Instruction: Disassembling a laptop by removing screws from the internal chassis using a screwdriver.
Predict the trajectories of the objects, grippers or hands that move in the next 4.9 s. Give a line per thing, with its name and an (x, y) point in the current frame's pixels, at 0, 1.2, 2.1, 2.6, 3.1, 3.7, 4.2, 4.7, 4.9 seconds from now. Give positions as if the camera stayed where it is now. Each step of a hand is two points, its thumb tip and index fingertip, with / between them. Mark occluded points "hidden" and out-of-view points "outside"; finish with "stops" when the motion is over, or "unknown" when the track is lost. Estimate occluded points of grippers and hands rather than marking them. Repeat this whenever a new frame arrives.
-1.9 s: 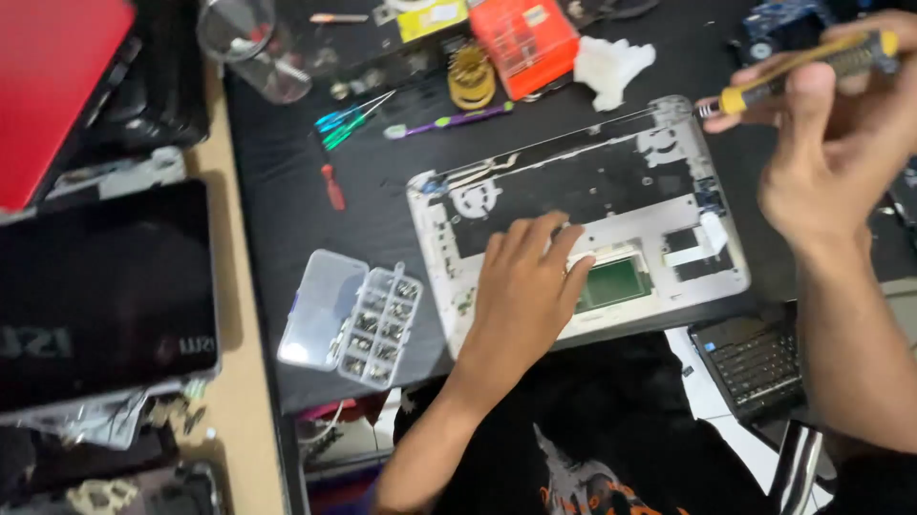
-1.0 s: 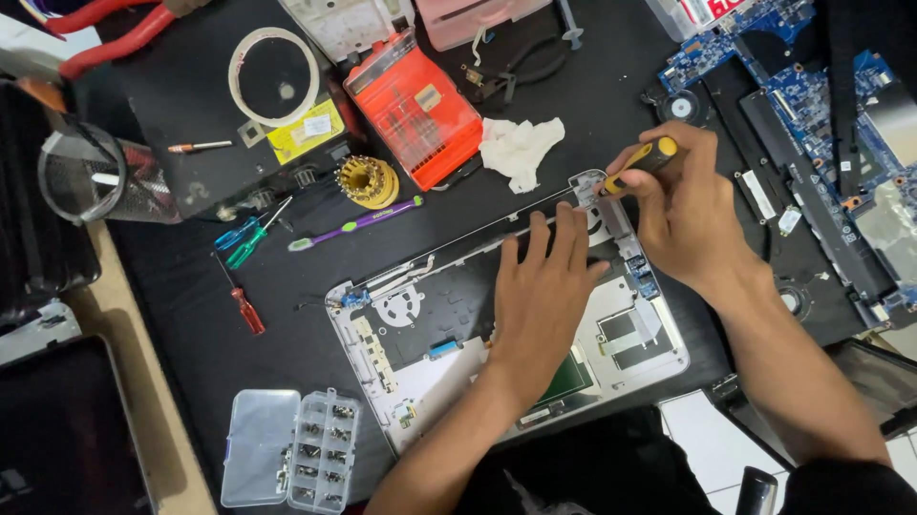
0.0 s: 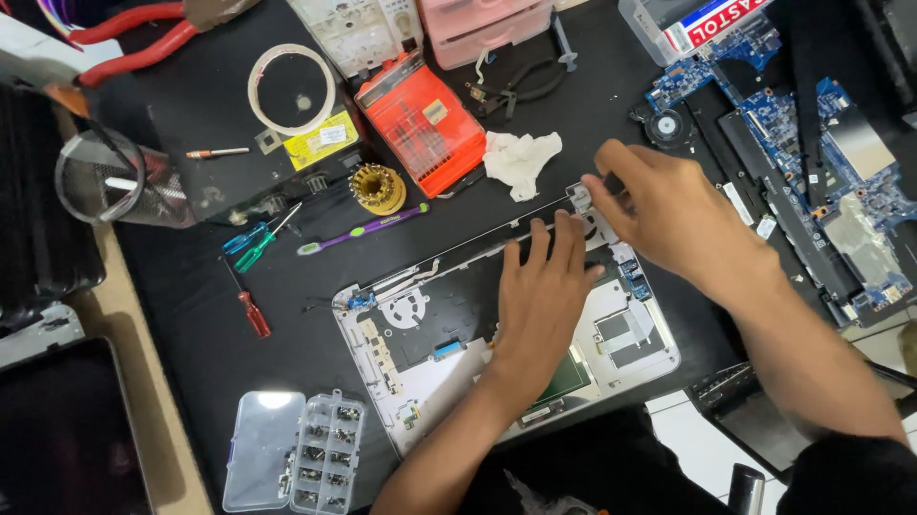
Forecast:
right hand: (589, 187)/(607, 179) (647, 216)/(594, 187) (619, 202)/(611, 199) (622, 210)/(598, 196) (636, 203)/(620, 198) (623, 198)/(622, 202) (624, 204)/(632, 210) (629, 205)/(613, 197) (623, 203)/(607, 200)

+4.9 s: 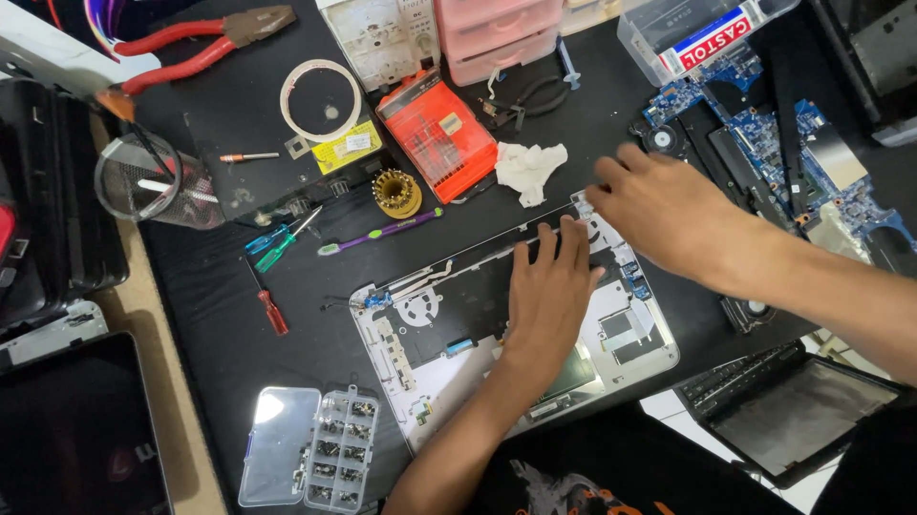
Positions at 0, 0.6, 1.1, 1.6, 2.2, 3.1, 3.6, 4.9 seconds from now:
yellow and black screwdriver: hidden hidden hidden hidden hidden (608, 276) (550, 295) (384, 469)
left hand: (601, 265)/(580, 229) (598, 267)/(577, 219) (598, 268)/(578, 219) (597, 269)/(576, 222) (597, 268)/(576, 221) (570, 306)/(563, 272) (361, 498)/(338, 494) outside
right hand: (626, 207)/(611, 204) (616, 215)/(633, 199) (654, 216)/(613, 205) (651, 208)/(602, 206) (644, 212)/(596, 206) (629, 282)/(604, 265) (555, 304)/(551, 292) (392, 484)/(379, 453)

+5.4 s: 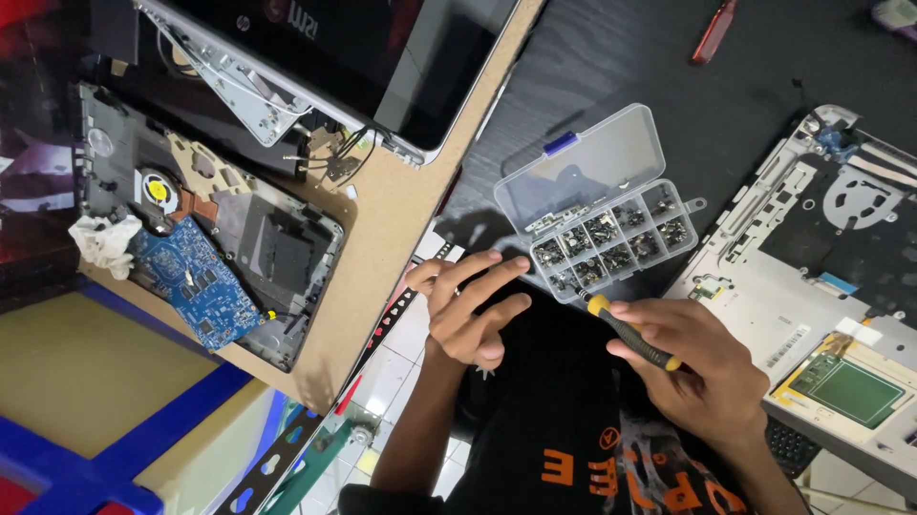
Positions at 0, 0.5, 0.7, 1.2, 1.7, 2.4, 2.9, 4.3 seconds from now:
yellow and black screwdriver: (630, 335) (624, 341) (648, 346) (687, 328) (681, 324) (718, 411) (740, 437) (861, 442)
small silver screw: hidden hidden (557, 297) (598, 329) (606, 332) (594, 389) (617, 394) (748, 417)
left hand: (487, 361)/(524, 307) (527, 332)/(533, 293) (574, 304)/(565, 278) (614, 331)/(611, 314) (597, 346)/(610, 327) (554, 399)/(588, 382) (607, 427)/(620, 398) (779, 433)/(776, 424)
right hand: (613, 357)/(643, 323) (611, 363)/(633, 329) (635, 366)/(677, 343) (719, 343)/(726, 312) (711, 337)/(716, 307) (750, 445)/(795, 402) (729, 469)/(811, 440) (900, 458)/(913, 436)

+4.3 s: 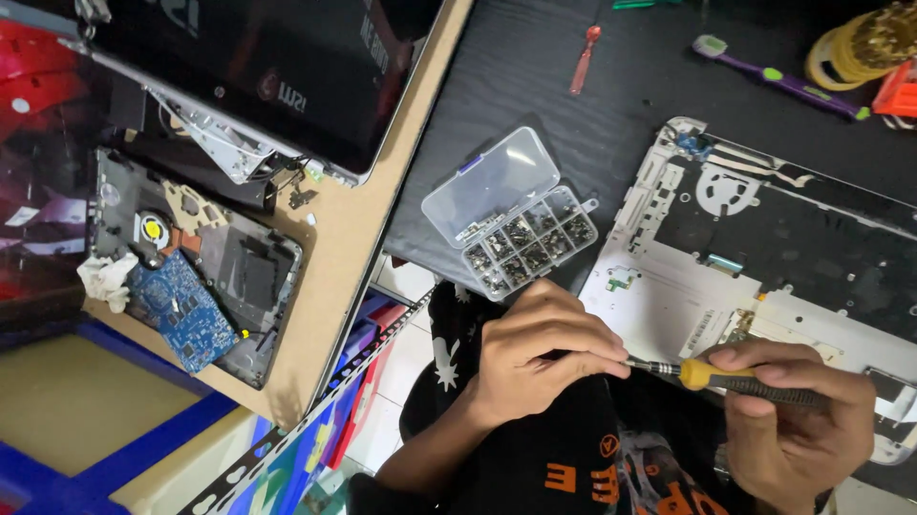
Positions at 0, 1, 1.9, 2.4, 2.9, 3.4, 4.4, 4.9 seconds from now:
yellow and black screwdriver: (731, 381) (624, 363) (621, 352) (639, 359) (629, 353) (639, 355) (683, 367) (708, 369)
small silver screw: (625, 362) (548, 350) (560, 346) (566, 344) (569, 343) (570, 337) hidden hidden
left hand: (630, 360)/(627, 352) (523, 341)/(532, 338) (543, 340)/(548, 332) (548, 337)/(557, 326) (547, 337)/(560, 326) (555, 331)/(562, 317) (610, 345)/(622, 331) (641, 364)/(648, 349)
right hand: (755, 385)/(774, 371) (640, 381)/(641, 345) (648, 352)/(628, 336) (631, 379)/(640, 341) (650, 340)/(633, 349) (634, 379)/(640, 339) (677, 385)/(686, 353) (724, 384)/(698, 349)

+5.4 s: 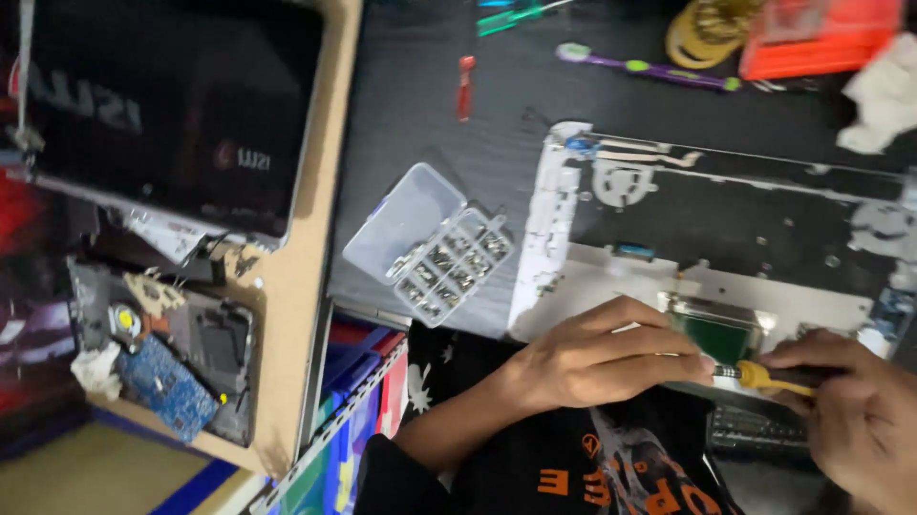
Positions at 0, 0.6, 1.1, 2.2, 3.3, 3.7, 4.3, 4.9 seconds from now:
yellow and black screwdriver: (778, 378) outside outside outside outside outside outside outside
small silver screw: hidden (906, 294) hidden hidden hidden outside outside outside
left hand: (685, 371)/(707, 358) (844, 322)/(895, 263) (916, 313)/outside (913, 295)/outside outside outside outside outside
right hand: (832, 373)/(774, 353) outside outside outside outside outside outside outside

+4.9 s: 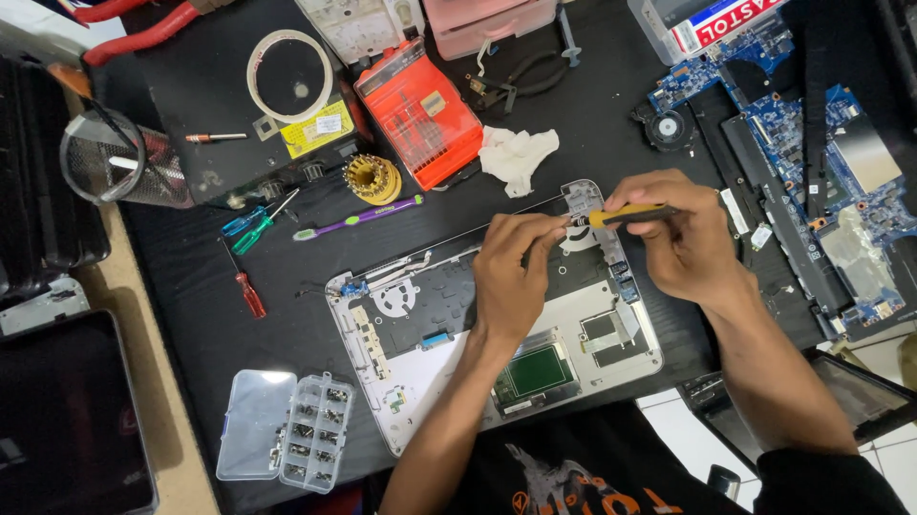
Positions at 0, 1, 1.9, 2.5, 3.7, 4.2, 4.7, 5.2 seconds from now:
yellow and black screwdriver: (628, 216) (614, 186) (594, 196) (596, 201) hidden hidden hidden hidden
left hand: (557, 225)/(567, 220) (545, 242)/(571, 215) (544, 245)/(569, 218) (535, 252)/(567, 216) (540, 252)/(563, 215) (541, 256)/(560, 215) stops
right hand: (633, 213)/(635, 193) (612, 197)/(618, 163) (582, 202)/(583, 178) (596, 215)/(588, 193) (569, 199)/(607, 204) (631, 198)/(606, 201) (647, 214)/(590, 195) (623, 196)/(604, 202)

